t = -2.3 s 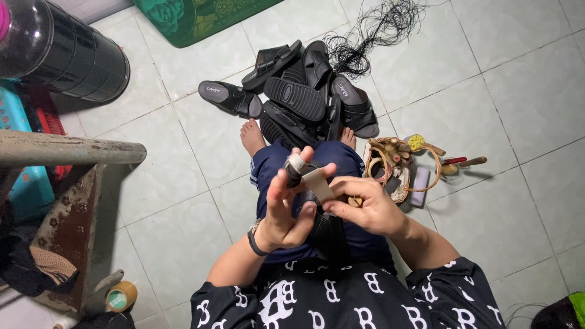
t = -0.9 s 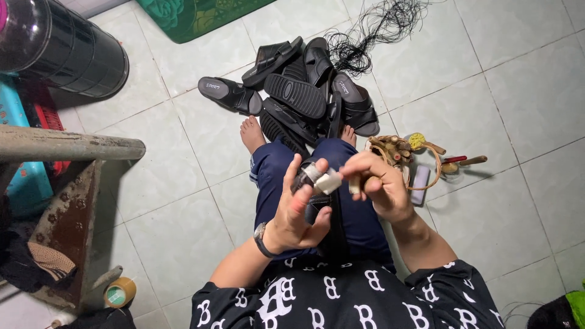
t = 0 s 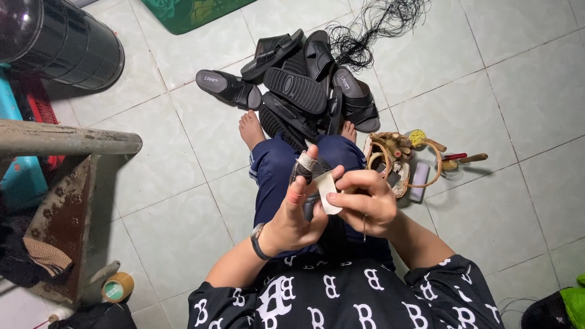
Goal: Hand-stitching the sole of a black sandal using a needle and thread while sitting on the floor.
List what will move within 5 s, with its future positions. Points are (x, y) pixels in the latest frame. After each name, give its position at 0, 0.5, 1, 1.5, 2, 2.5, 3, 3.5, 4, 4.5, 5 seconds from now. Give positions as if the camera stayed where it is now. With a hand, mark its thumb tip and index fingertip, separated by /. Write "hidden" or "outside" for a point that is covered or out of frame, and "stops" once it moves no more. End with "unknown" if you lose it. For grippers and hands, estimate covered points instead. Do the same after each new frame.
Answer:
black sandal: (331, 236) (331, 236) (331, 236) (331, 236) (331, 236) (331, 236) (331, 236) (331, 236) (331, 236) (318, 217) (312, 224)
wooden-handled stitching awl: (364, 203) (366, 199) (360, 202) (354, 205) (361, 207) (367, 204) (366, 221) (373, 206) (379, 195) (355, 192) (350, 188)
strip of white tape: (328, 193) (332, 201) (328, 196) (322, 195) (329, 201) (334, 198) (327, 203) (328, 190) (303, 174) (285, 162) hidden
left hand: (326, 203)/(306, 178) (326, 220)/(282, 161) (320, 228)/(291, 150) (309, 234)/(313, 164) (317, 232)/(317, 167) (345, 242)/(328, 178) (304, 203)/(318, 155) (300, 192)/(328, 153) (284, 191)/(275, 163) (308, 178)/(305, 175) (314, 204)/(319, 194)
right hand: (336, 200)/(331, 197) (340, 204)/(334, 206) (344, 183)/(336, 169) (323, 210)/(333, 174) (335, 198)/(335, 188) (332, 209)/(333, 195) (328, 210)/(327, 202) (335, 205)/(329, 201) (359, 190)/(361, 174) (338, 191)/(338, 174) (332, 198)/(329, 183)

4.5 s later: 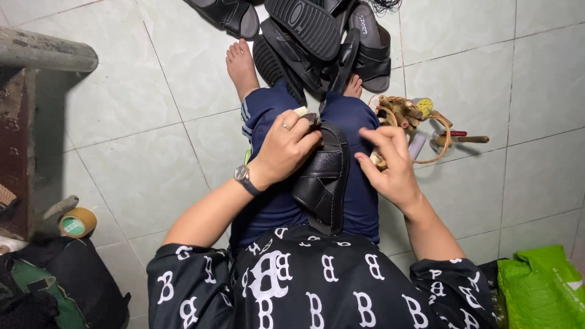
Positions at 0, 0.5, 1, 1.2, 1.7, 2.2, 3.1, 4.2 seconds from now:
black sandal: (324, 177) (318, 186) (318, 186) (317, 183) (314, 184) (312, 187) (313, 181) (313, 181)
wooden-handled stitching awl: (378, 160) (385, 163) (369, 151) (370, 149) (366, 149) hidden hidden (382, 156)
black stitching thread: hidden hidden (275, 147) hidden hidden hidden hidden (312, 149)
left hand: (327, 136)/(323, 132) (335, 174)/(341, 161) (226, 140)/(229, 112) (325, 167)/(318, 137) (328, 166)/(320, 140) (326, 162)/(317, 153) (322, 173)/(327, 169) (295, 147)/(295, 120)
right hand: (357, 154)/(361, 135) (358, 170)/(358, 152) (360, 160)/(342, 143) (363, 154)/(339, 143) (363, 151)/(338, 145) (353, 154)/(341, 145) (353, 151)/(342, 141) (361, 160)/(356, 155)

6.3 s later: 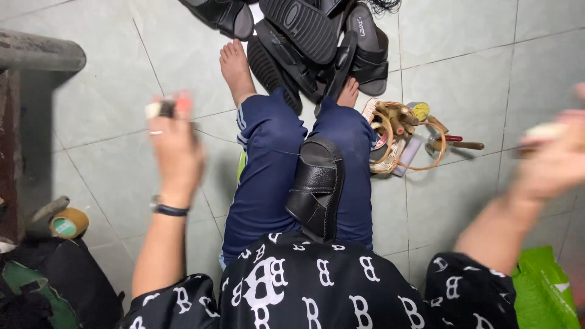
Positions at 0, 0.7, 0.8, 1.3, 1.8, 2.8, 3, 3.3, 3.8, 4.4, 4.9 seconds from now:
black sandal: (316, 187) (316, 187) (316, 187) (316, 187) (316, 187) (301, 184) (300, 185) (303, 188) stops
strip of white tape: (152, 111) hidden hidden hidden hidden hidden hidden hidden (291, 138) hidden hidden
black stitching thread: (247, 146) (316, 167) (311, 164) (314, 143) (273, 157) hidden hidden hidden hidden hidden (303, 151)
left hand: (186, 133)/(186, 92) (322, 141)/(327, 163) (318, 129)/(322, 154) (292, 121)/(303, 130) (220, 138)/(233, 130) (326, 173)/(317, 143) (325, 172)/(316, 142) (329, 172)/(314, 139) (318, 158)/(311, 159) (322, 177)/(319, 148) (288, 136)/(287, 109)
right hand: (577, 119)/(574, 100) (353, 168)/(340, 156) (350, 171)/(337, 160) (351, 166)/(342, 154) (370, 174)/(353, 166) (364, 152)/(335, 146) (363, 152)/(337, 146) (354, 150)/(332, 142) (347, 145)/(343, 141) (345, 159)/(333, 148) (366, 167)/(357, 155)

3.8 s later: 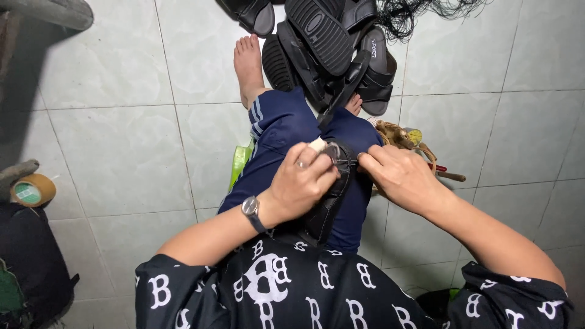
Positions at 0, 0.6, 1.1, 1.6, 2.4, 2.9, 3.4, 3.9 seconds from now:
strip of white tape: (317, 145) hidden hidden (325, 188) hidden hidden (140, 102) hidden
black stitching thread: hidden hidden (326, 159) (330, 173) (337, 165) (364, 169) (230, 142) (342, 163)
left hand: (341, 168)/(334, 168) (342, 187)/(343, 159) (314, 143)/(318, 117) (329, 201)/(340, 144) (341, 176)/(344, 134) (329, 168)/(319, 166) (187, 123)/(188, 101) (334, 188)/(338, 199)
right hand: (367, 160)/(362, 155) (365, 173)/(355, 161) (382, 183)/(375, 171) (352, 178)/(339, 174) (354, 171)/(344, 167) (432, 172)/(423, 185) unknown

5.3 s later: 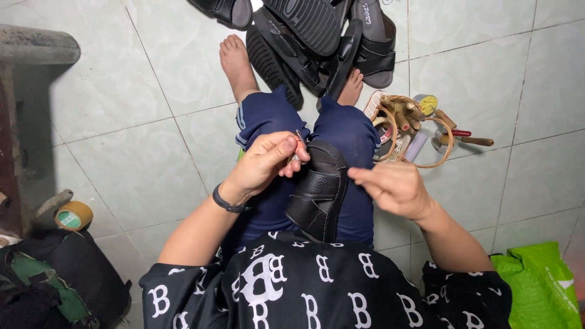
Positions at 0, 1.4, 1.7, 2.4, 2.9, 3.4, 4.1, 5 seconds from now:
black sandal: (318, 190) (318, 190) (318, 190) (318, 190) (311, 199) (308, 202) (336, 156) (358, 174)
black stitching thread: (300, 139) (293, 151) (274, 147) (262, 146) hidden hidden (246, 150) (302, 207)
left hand: (292, 136)/(305, 154) (282, 152)/(258, 156) (195, 116)/(192, 111) (208, 143)/(190, 115) (333, 184)/(320, 146) (335, 187)/(321, 146) (244, 156)/(202, 121) (286, 211)/(277, 208)
right hand: (364, 177)/(350, 172) (354, 151)/(345, 147) (387, 153)/(381, 146) (364, 161)/(347, 153) (362, 157)/(341, 154) (349, 161)/(333, 153) (378, 197)/(375, 177) (397, 197)/(399, 182)

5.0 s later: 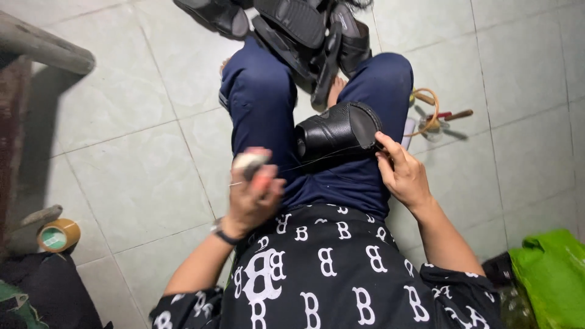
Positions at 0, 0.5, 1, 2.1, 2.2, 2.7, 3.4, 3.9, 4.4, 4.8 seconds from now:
black sandal: (338, 133) (334, 134) (336, 135) (338, 117) stops
strip of white tape: (243, 163) hidden hidden (236, 31) (244, 27) (236, 42) (235, 45) (232, 41) stops
left hand: (279, 181)/(270, 163) (333, 153)/(317, 120) (315, 179)/(323, 145) (291, 69)/(281, 30) (293, 67)/(283, 30) (285, 76)/(279, 54) (286, 76)/(279, 56) (283, 74)/(276, 54) (278, 72)/(272, 53) (279, 72)/(272, 52)
right hand: (377, 154)/(374, 133) (375, 153)/(375, 129) (372, 157)/(367, 131) (339, 166)/(332, 153) (339, 166)/(331, 153) (334, 162)/(330, 150) (332, 162)/(327, 152) stops

